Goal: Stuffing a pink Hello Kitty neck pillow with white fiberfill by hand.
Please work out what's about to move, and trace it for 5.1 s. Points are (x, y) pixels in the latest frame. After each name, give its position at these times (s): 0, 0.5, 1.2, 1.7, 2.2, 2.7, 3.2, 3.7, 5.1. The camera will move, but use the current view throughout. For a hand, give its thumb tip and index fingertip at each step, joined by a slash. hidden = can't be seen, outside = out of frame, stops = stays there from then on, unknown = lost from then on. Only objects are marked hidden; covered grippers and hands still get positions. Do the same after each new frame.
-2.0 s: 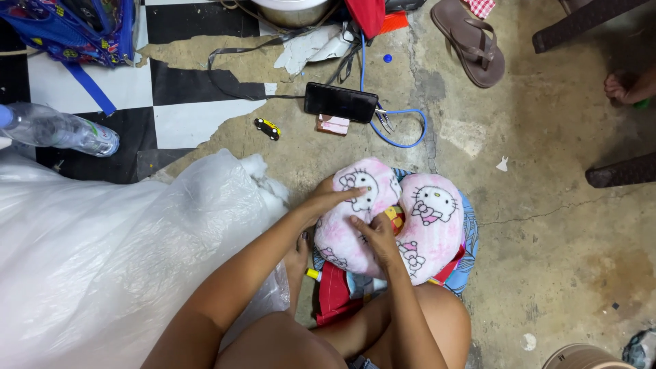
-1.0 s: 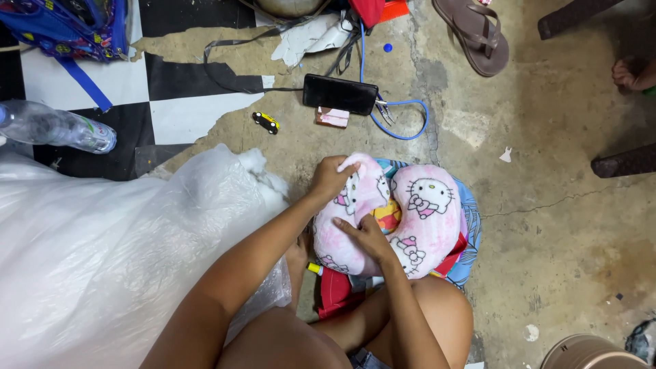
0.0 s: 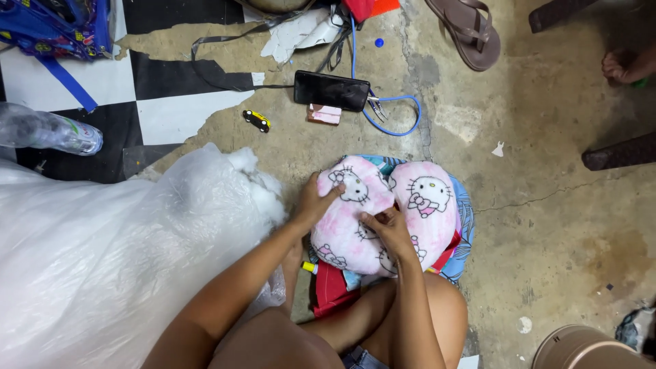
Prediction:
pink Hello Kitty neck pillow: (383, 219) (380, 219) (386, 217) (395, 224) (394, 210) (392, 212) (390, 208) (396, 218) (396, 215)
left hand: (347, 188)/(332, 182) (342, 164)/(337, 173) (354, 206)/(332, 194) (345, 190)/(347, 186) (334, 180)/(322, 169) (371, 214)/(368, 188) (350, 203)/(330, 189) (378, 215)/(355, 188) (287, 229)/(280, 192)
right hand: (362, 216)/(364, 225) (360, 212)/(363, 231) (373, 198)/(368, 197) (348, 219)/(367, 233) (392, 223)/(390, 210) (353, 262)/(378, 217) (372, 185)/(371, 200) (372, 192)/(378, 214) (295, 225)/(305, 185)

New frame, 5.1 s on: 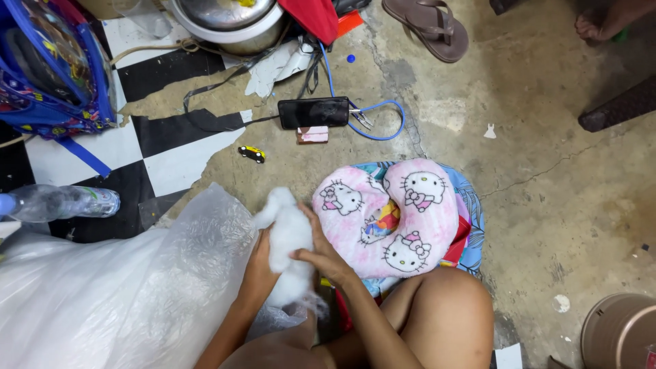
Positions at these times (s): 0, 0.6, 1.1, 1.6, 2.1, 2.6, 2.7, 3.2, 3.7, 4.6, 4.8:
large clump of white fiberfill: (287, 244) (292, 248) (402, 231) (458, 231) (446, 241) (371, 224) (370, 223) (369, 214) (365, 219) (379, 216) (366, 199)
left hand: (289, 254)/(276, 221) (284, 258)/(273, 236) (252, 260)/(255, 259) (363, 232)/(368, 226) (356, 213)/(365, 208) (342, 223)/(354, 219) (344, 219)/(358, 217) (347, 217)/(361, 212) (348, 226)/(352, 210) (359, 227)/(367, 206) (345, 196)/(355, 181)
right hand: (293, 250)/(297, 210) (281, 251)/(291, 228) (392, 228)/(396, 210) (454, 236)/(475, 227) (398, 237)/(420, 218) (363, 224)/(372, 208) (362, 223)/(369, 206) (375, 222)/(374, 201) (363, 214)/(371, 203) (377, 209)/(379, 201) (386, 203)/(380, 203)

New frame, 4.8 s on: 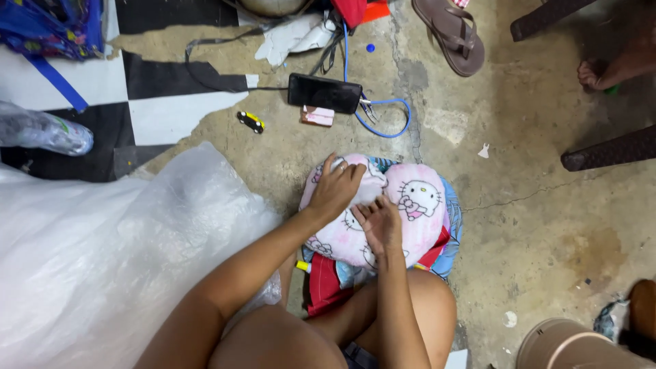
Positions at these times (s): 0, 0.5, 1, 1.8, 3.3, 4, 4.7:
left hand: (347, 184)/(362, 172) (352, 214)/(360, 200) (344, 213)/(351, 193) (350, 187)/(336, 166) (348, 179)/(338, 161) (354, 178)/(341, 142) (357, 207)/(366, 182)
right hand: (384, 200)/(378, 199) (369, 204)/(372, 202) (363, 179)/(354, 180) (357, 195)/(359, 184) (358, 195)/(357, 200) (372, 187)/(353, 182) (376, 191)/(348, 181)

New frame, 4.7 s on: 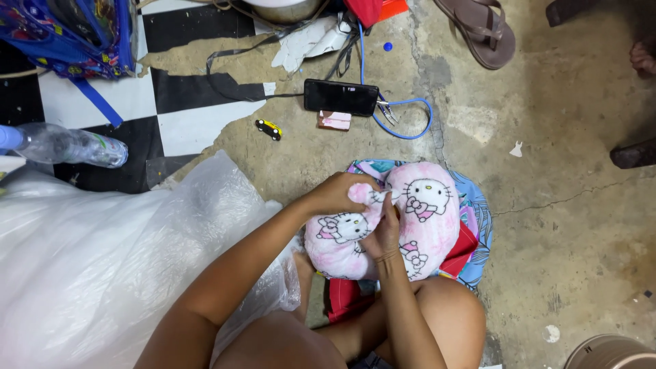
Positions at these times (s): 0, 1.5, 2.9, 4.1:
pink Hello Kitty neck pillow: (385, 225) (372, 220) (379, 218) (395, 222)
left hand: (370, 212)/(379, 186) (339, 192)/(323, 178) (353, 161)/(349, 169) (286, 219)/(279, 197)
right hand: (391, 194)/(363, 185) (336, 219)/(341, 214) (379, 194)/(378, 199) (274, 247)/(274, 226)

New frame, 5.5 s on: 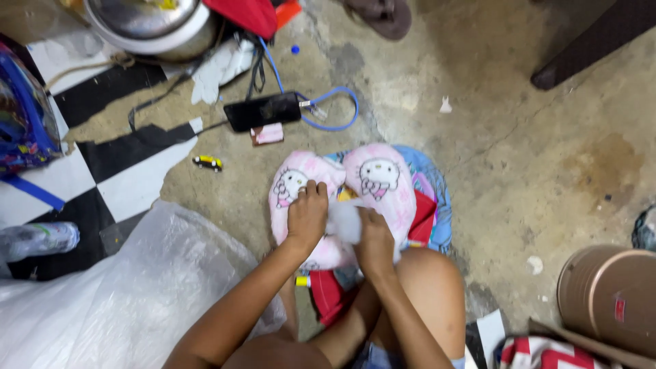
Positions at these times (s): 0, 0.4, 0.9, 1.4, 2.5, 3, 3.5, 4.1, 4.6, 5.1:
small clump of white fiberfill: (345, 221) (343, 210) (339, 208) (339, 205) (339, 203) hidden hidden hidden hidden hidden
left hand: (317, 198)/(319, 193) (319, 199)/(325, 187) (320, 209)/(330, 196) (323, 205)/(325, 197) (323, 208)/(325, 199) (318, 210)/(315, 178) (317, 197)/(321, 170) (322, 186)/(331, 167) (326, 189)/(332, 175) (324, 193)/(332, 175)
right hand: (365, 224)/(353, 204) (363, 213)/(359, 200) (355, 196)/(352, 193) (342, 203)/(355, 195) (337, 204)/(338, 205) (334, 162)/(325, 163) (353, 195)/(345, 189) (317, 197)/(328, 176) (340, 199)/(339, 193) (338, 176)/(325, 185)

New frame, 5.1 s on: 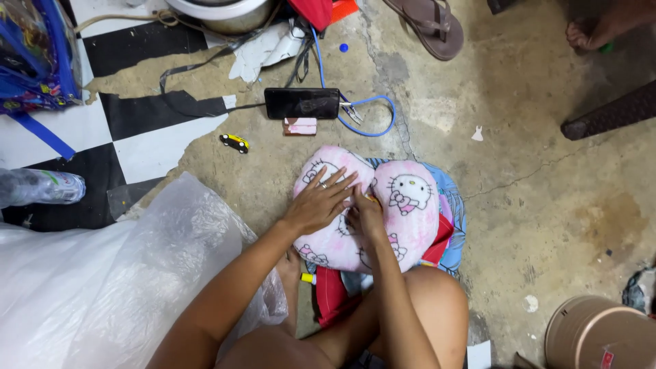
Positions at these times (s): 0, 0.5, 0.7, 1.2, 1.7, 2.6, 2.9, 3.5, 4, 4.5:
left hand: (349, 199)/(359, 182) (348, 206)/(356, 183) (284, 172)/(277, 159) (324, 192)/(313, 183) (332, 190)/(314, 172) (334, 189)/(320, 174) (339, 203)/(325, 170) (320, 197)/(307, 180) (327, 208)/(313, 185) (332, 218)/(312, 189)
right hand: (364, 184)/(346, 189) (368, 181)/(344, 182) (350, 193)/(352, 205) (328, 212)/(334, 225) (354, 192)/(353, 196) (365, 190)/(366, 195) (353, 182)/(340, 179) (365, 202)/(361, 199) (362, 192)/(364, 197) (356, 190)/(354, 195)

